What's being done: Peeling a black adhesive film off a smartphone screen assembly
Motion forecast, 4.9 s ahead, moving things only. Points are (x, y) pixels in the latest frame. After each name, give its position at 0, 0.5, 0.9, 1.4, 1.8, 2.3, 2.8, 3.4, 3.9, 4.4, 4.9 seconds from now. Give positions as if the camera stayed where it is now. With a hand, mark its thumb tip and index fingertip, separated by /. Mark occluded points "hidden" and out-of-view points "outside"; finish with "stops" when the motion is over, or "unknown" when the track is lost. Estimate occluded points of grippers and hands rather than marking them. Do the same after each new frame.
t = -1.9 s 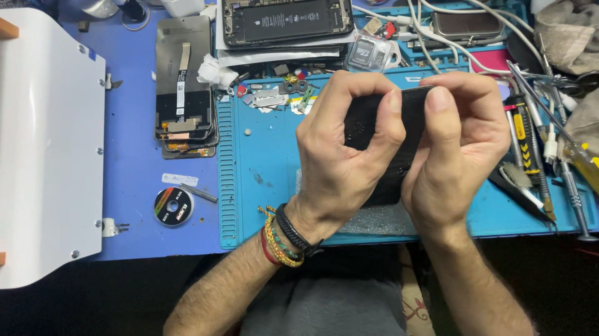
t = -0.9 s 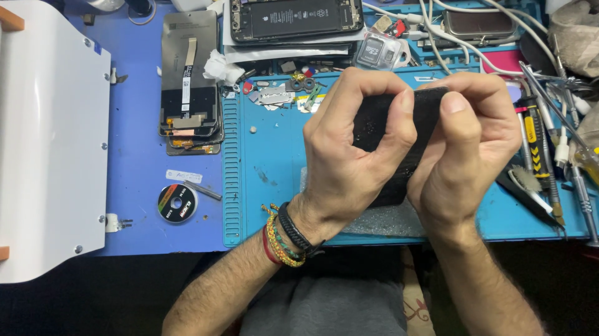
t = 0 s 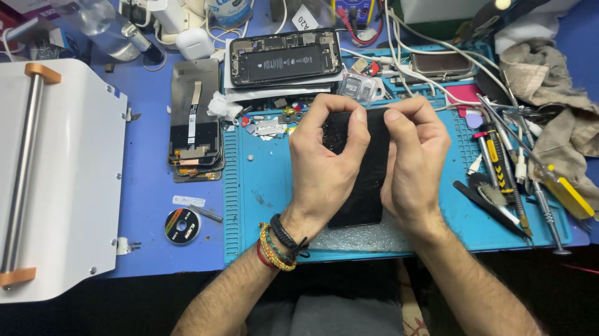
right hand: (389, 112)/(390, 121) (387, 114)/(383, 119) (388, 119)/(388, 123) (386, 119)/(382, 120) (386, 116)/(382, 121) (387, 119)/(384, 122) (385, 117)/(382, 120) (386, 123)/(386, 122) stops

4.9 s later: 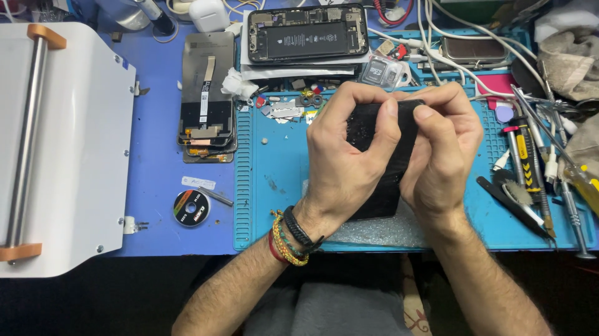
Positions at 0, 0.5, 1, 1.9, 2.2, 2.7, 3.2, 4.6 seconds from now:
left hand: (393, 105)/(390, 108) (388, 103)/(387, 108) (383, 105)/(382, 109) (385, 105)/(382, 110) (386, 106)/(383, 110) (387, 104)/(383, 110) (384, 104)/(380, 109) (384, 106)/(373, 114)
right hand: (419, 111)/(419, 108) (415, 101)/(418, 106) (407, 106)/(408, 102) (412, 110)/(412, 111) (418, 106)/(412, 113) (417, 110)/(412, 108) (413, 116)/(409, 110) (430, 101)/(432, 105)

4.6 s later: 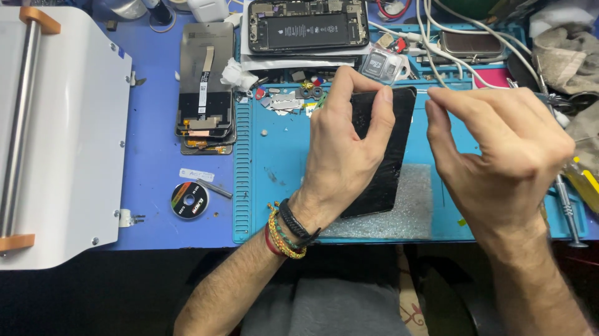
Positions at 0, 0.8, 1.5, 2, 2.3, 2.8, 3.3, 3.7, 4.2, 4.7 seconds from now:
left hand: (389, 93)/(377, 101) (406, 105)/(396, 100) (401, 103)/(391, 100) (397, 100)/(389, 95) stops
right hand: (432, 90)/(435, 93) (441, 86)/(443, 109) (435, 104)/(435, 104) (435, 97)/(442, 101) (440, 97)/(445, 103) (465, 107)/(437, 99) (438, 96)/(443, 88) (431, 89)/(435, 94) (446, 94)/(444, 106) (443, 95)/(433, 99)

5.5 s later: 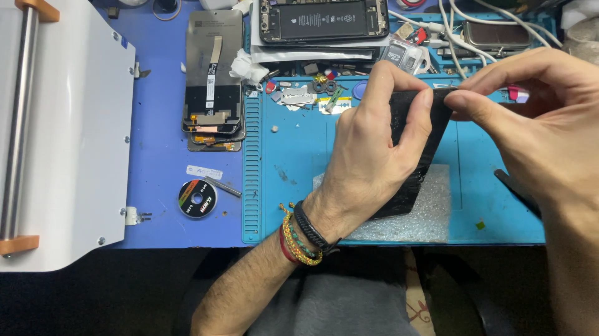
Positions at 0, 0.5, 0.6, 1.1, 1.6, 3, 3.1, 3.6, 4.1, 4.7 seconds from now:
black smartphone screen assembly: (405, 157) (405, 157) (405, 158) (405, 157) (405, 159) (413, 159) (412, 160) (403, 158) (403, 168) (402, 201)
left hand: (428, 99)/(418, 93) (427, 99)/(418, 92) (427, 100)/(419, 95) (426, 99)/(418, 94) (428, 102)/(418, 96) (426, 99)/(434, 92) (428, 99)/(437, 95) (412, 92)/(423, 91) (400, 81)/(413, 80) (408, 115)/(418, 83)
right hand: (445, 92)/(473, 89) (452, 91)/(484, 92) (453, 90)/(481, 92) (459, 87)/(485, 95) (464, 92)/(497, 98) (467, 91)/(476, 90) (467, 88)/(480, 90) (518, 85)/(513, 67) (520, 156)/(512, 177) (519, 248)/(531, 225)

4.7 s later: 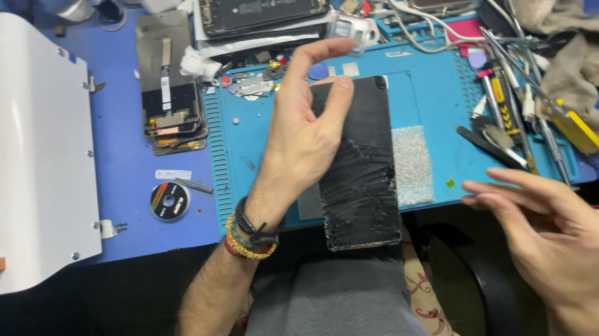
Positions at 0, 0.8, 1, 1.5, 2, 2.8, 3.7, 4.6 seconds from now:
black smartphone screen assembly: (357, 166) (349, 184) (350, 189) (349, 193) (358, 173) (343, 147) (336, 146) (331, 144)
left hand: (345, 80)/(350, 47) (345, 104)/(350, 63) (340, 107)/(344, 69) (354, 119)/(346, 75) (357, 101)/(349, 61) (330, 75)/(292, 34) (326, 75)/(283, 34) (316, 76)/(270, 34)
right hand: (483, 196)/(491, 172) (550, 261)/(546, 267) (565, 256)/(567, 275) (487, 159)/(447, 159) (438, 134)/(431, 132) (375, 83)/(363, 91) (372, 79)/(361, 99) (369, 83)/(356, 104)

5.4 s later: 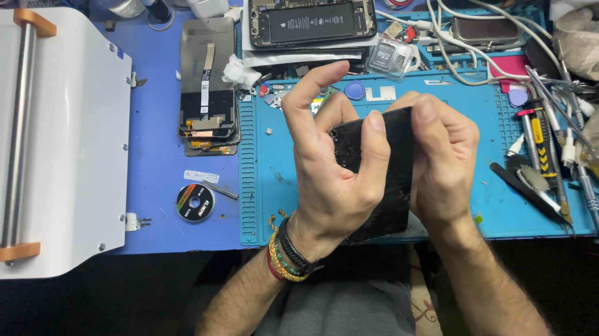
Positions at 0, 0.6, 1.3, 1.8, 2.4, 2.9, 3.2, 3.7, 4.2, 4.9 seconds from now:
black smartphone screen assembly: (373, 180) (373, 183) (379, 193) (384, 194) (381, 189) (379, 189) (382, 187) (378, 186) (377, 190) (373, 185)
left hand: (377, 117)/(343, 71) (377, 119)/(344, 72) (387, 120)/(357, 70) (392, 123)/(362, 72) (390, 118)/(362, 73) (385, 116)/(358, 69) (386, 113)/(357, 68) (381, 112)/(349, 68) (381, 119)/(346, 74) (387, 116)/(395, 81)
right hand: (424, 104)/(392, 137) (408, 110)/(381, 128) (409, 129)/(388, 135) (438, 115)/(399, 141) (412, 115)/(399, 135) (405, 117)/(390, 127) (423, 110)/(400, 131) (414, 127)/(390, 123) (404, 125)/(376, 124) (425, 118)/(423, 113)

